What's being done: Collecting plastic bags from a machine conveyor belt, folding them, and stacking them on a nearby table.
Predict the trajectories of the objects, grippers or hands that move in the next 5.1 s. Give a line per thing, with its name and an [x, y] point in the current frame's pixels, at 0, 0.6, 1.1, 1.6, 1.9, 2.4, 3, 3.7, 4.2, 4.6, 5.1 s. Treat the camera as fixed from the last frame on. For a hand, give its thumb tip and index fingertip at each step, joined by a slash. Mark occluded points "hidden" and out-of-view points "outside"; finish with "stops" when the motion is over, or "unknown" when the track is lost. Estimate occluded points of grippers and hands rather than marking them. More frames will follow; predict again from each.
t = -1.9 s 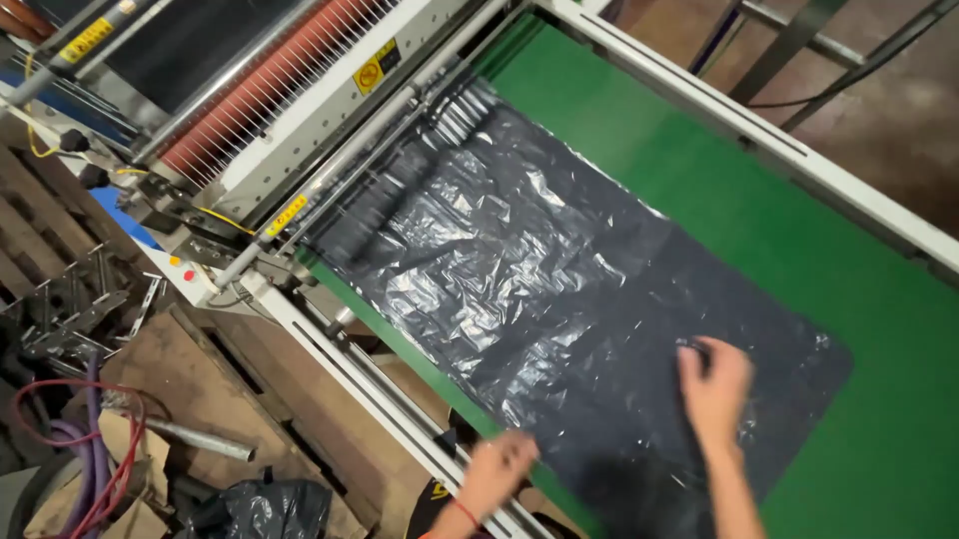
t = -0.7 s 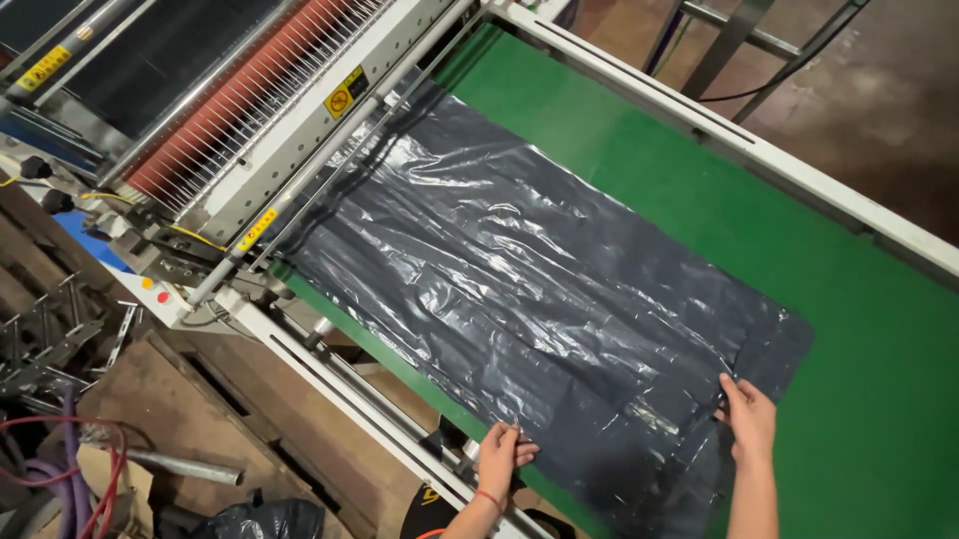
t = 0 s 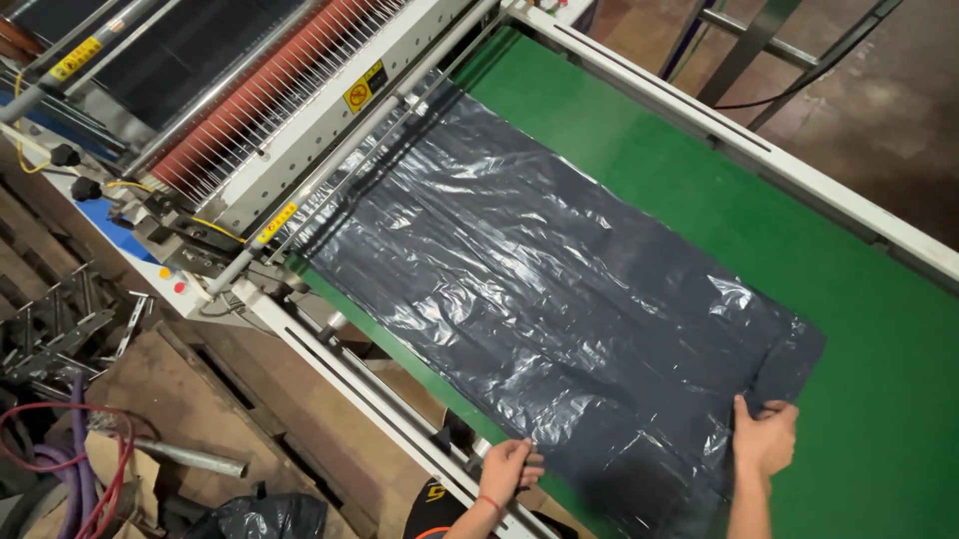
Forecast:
black plastic bag: hidden [485, 260] [539, 294] [549, 307] [551, 308] [557, 309] hidden hidden hidden hidden hidden
black plastic bag: hidden hidden hidden hidden hidden hidden [530, 287] [551, 300] [555, 308] [564, 300] hidden
left hand: [530, 438]/[536, 447] [428, 397]/[477, 391] [562, 419]/[542, 436] [569, 438]/[540, 453] [580, 456]/[559, 470] [505, 420]/[534, 439] [532, 399]/[517, 404] [547, 422]/[529, 445] [564, 445]/[560, 470] [543, 384]/[525, 344] [477, 378]/[499, 375]
right hand: [741, 399]/[769, 409] [674, 322]/[624, 320] [739, 350]/[768, 373] [748, 378]/[750, 391] [748, 388]/[757, 414] [707, 364]/[731, 372] [703, 318]/[689, 334] [743, 373]/[751, 395] [758, 391]/[775, 400] [593, 339]/[609, 306] [661, 304]/[631, 308]

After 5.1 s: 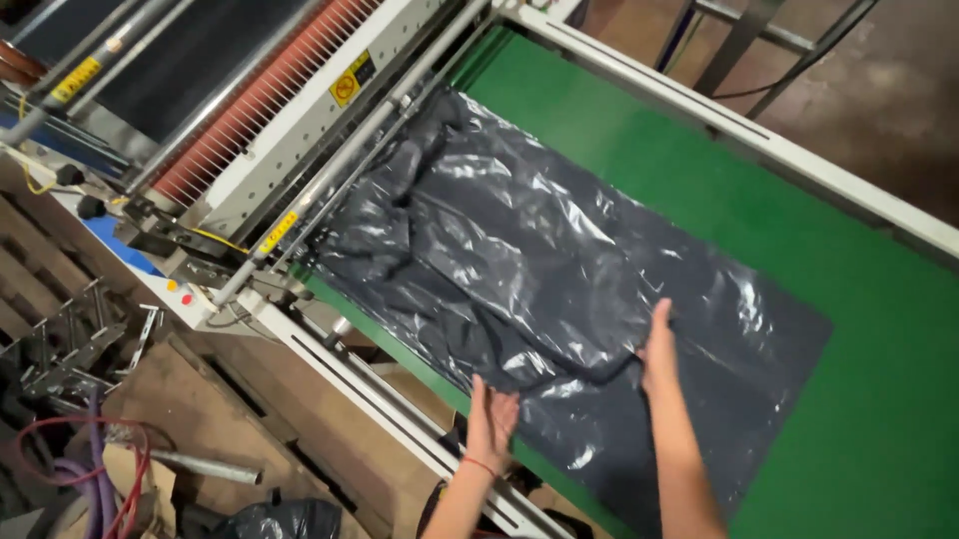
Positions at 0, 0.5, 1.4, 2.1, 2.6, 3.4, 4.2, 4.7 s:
black plastic bag: [487, 255] [536, 287] [555, 310] [602, 321] [602, 321] hidden hidden hidden
black plastic bag: hidden hidden hidden [419, 184] [420, 183] [472, 252] [604, 334] [595, 312]
left hand: [479, 382]/[502, 379] [592, 471]/[590, 467] unknown
right hand: [661, 303]/[632, 308] [754, 311]/[761, 310] [794, 319]/[816, 315] [633, 369]/[657, 340] [640, 409]/[673, 359] [681, 304]/[631, 316] [801, 408]/[833, 414] [591, 337]/[608, 314]

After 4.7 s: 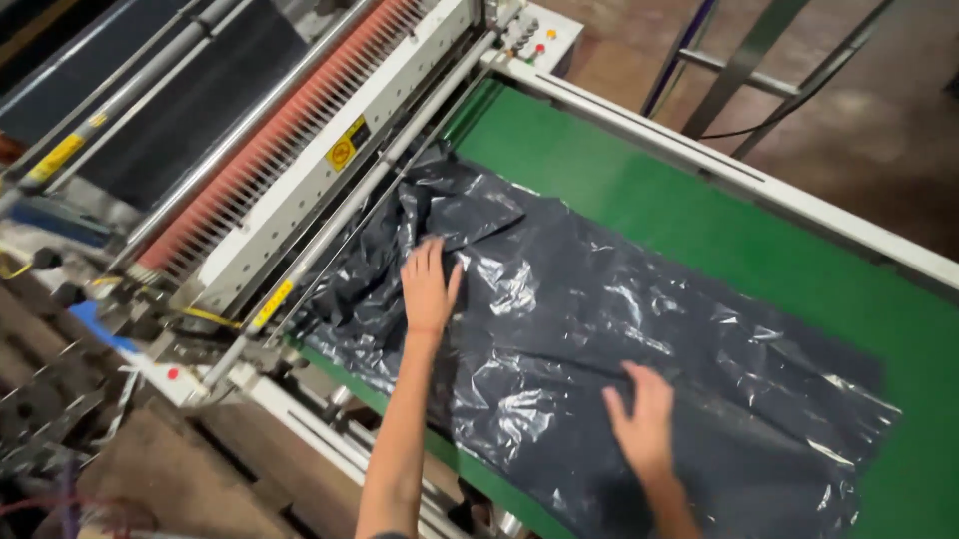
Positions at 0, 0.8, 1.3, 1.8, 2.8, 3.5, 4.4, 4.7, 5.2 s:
stack of black plastic bags: [614, 359] [614, 359] [614, 359] [596, 354] outside outside outside hidden outside
black plastic bag: [405, 247] [531, 310] [595, 357] [588, 355] hidden hidden hidden hidden hidden
left hand: [458, 268]/[442, 246] [610, 300]/[607, 275] [486, 323]/[453, 289] [460, 316]/[417, 278] [631, 482]/[579, 449] outside outside outside outside
right hand: [612, 394]/[628, 368] [661, 399]/[665, 404] [798, 495]/[808, 498] [786, 493]/[857, 516] unknown

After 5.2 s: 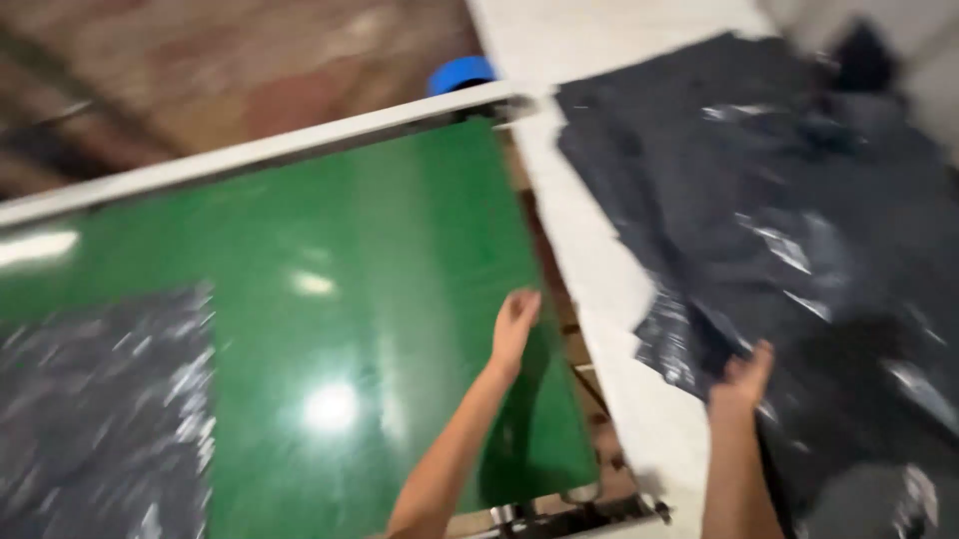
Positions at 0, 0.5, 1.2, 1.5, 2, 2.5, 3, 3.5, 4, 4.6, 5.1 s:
black plastic bag: hidden outside outside outside [51, 453] [82, 407] hidden hidden hidden hidden hidden
black plastic bag: hidden hidden hidden hidden hidden outside outside outside [20, 456] [94, 428] hidden
left hand: [533, 299]/[530, 295] outside [124, 538]/[123, 534] outside/[112, 534] [69, 532]/[72, 518] outside outside outside outside outside outside
right hand: [760, 341]/[749, 353] [496, 406]/[472, 405] [160, 362]/[201, 338] [207, 332]/[241, 323] [207, 332]/[236, 329] [50, 380]/[97, 387] [88, 445]/[105, 388] [165, 327]/[194, 319] [206, 304]/[231, 302] [63, 371]/[90, 379] [70, 375]/[99, 354]

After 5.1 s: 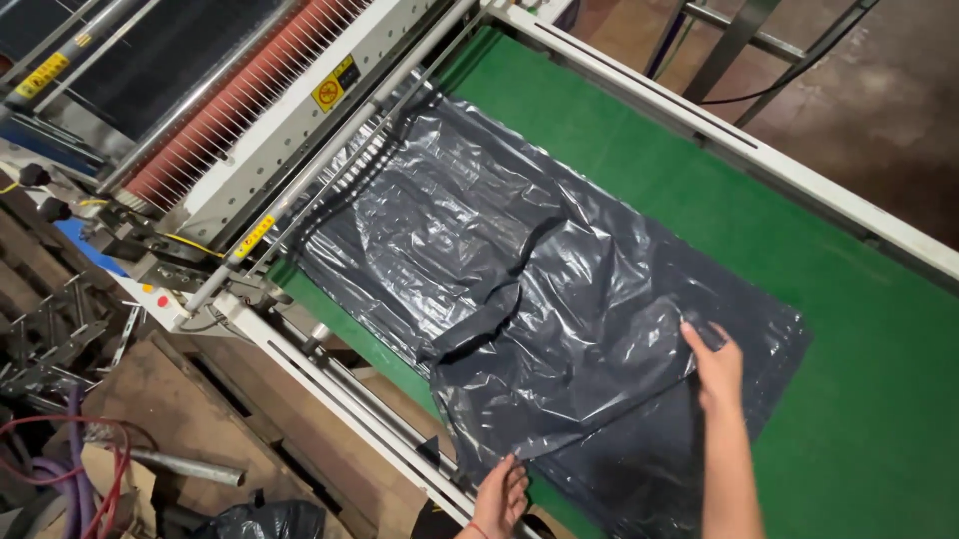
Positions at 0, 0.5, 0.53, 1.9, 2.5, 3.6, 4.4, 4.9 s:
black plastic bag: [502, 284] [545, 312] [544, 311] hidden hidden hidden hidden hidden
black plastic bag: hidden hidden hidden [508, 271] [536, 308] [535, 309] hidden hidden
left hand: [511, 454]/[518, 459] [629, 513]/[626, 521] [624, 507]/[622, 511] [488, 424]/[490, 458] [545, 447]/[526, 464] [533, 450]/[533, 490] [533, 447]/[527, 462] [527, 450]/[523, 472]
right hand: [684, 327]/[699, 321] [734, 294]/[752, 296] [736, 292]/[756, 293] [691, 296]/[652, 301] [728, 360]/[741, 381] [742, 361]/[762, 376] [745, 337]/[749, 338] [746, 347]/[762, 353]

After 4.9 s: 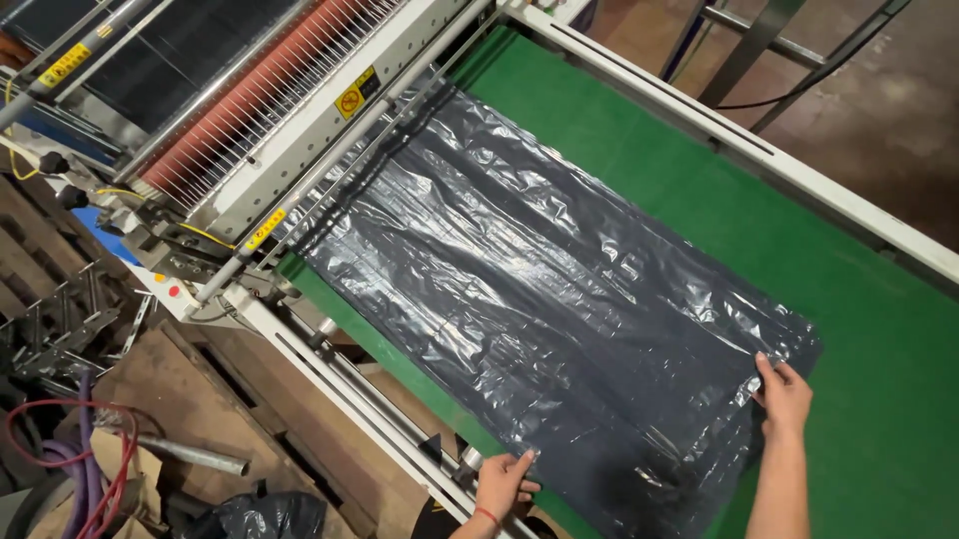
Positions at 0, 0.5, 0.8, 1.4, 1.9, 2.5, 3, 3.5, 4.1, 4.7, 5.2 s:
black plastic bag: hidden hidden hidden [515, 291] [542, 310] [550, 306] [553, 307] [650, 378] hidden hidden hidden
black plastic bag: hidden hidden hidden hidden hidden hidden hidden [437, 235] [542, 316] [551, 309] [554, 310]
left hand: [533, 451]/[528, 472] [535, 453]/[535, 478] [523, 459]/[523, 506] [465, 408]/[479, 406] [533, 442]/[513, 465] [535, 444]/[516, 467] [536, 464]/[545, 480] [435, 429]/[485, 416] [544, 449]/[520, 468] [535, 448]/[520, 474] [536, 453]/[544, 475]
right hand: [759, 355]/[774, 362] [760, 353]/[771, 363] [763, 353]/[794, 370] [715, 295]/[678, 293] [748, 340]/[754, 347] [760, 351]/[787, 361] [758, 346]/[796, 360] [698, 315]/[646, 314] [752, 347]/[779, 353] [752, 361]/[768, 369] [753, 361]/[766, 372]

